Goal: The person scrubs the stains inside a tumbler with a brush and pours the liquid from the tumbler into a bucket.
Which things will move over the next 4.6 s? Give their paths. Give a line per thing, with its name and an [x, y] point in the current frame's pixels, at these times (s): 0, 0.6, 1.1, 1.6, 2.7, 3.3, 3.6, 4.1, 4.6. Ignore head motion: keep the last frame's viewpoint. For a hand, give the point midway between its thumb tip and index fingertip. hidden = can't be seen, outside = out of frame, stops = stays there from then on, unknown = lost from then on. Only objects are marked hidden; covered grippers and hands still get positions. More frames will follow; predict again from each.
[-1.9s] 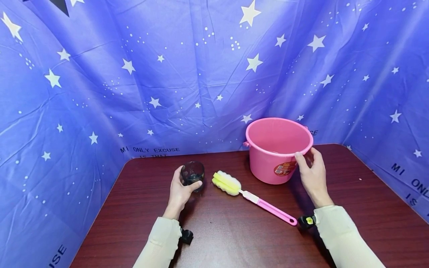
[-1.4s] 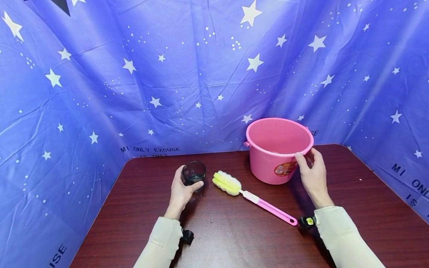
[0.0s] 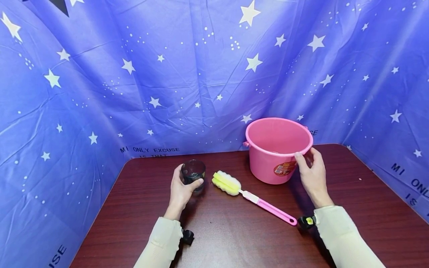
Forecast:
dark translucent glass tumbler: [194, 173] [192, 171] [194, 170] [196, 169] [206, 166] [210, 164] [212, 162] [217, 160] [222, 156]
left hand: [199, 172] [198, 171] [200, 171] [202, 170] [213, 164] [218, 162] [220, 162] [226, 159] [230, 156]

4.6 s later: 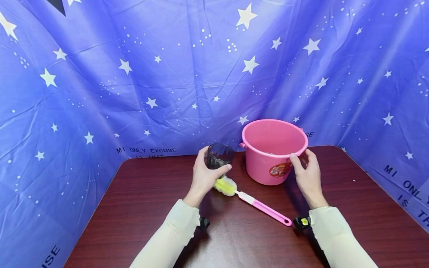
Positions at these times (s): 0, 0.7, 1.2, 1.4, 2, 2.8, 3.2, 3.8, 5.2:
dark translucent glass tumbler: [219, 157] [224, 152] [228, 147] [228, 145] [232, 141] [236, 139] [237, 138] stops
left hand: [226, 156] [232, 152] [236, 146] [237, 144] [240, 141] [245, 138] [246, 137] [247, 136] [248, 135]

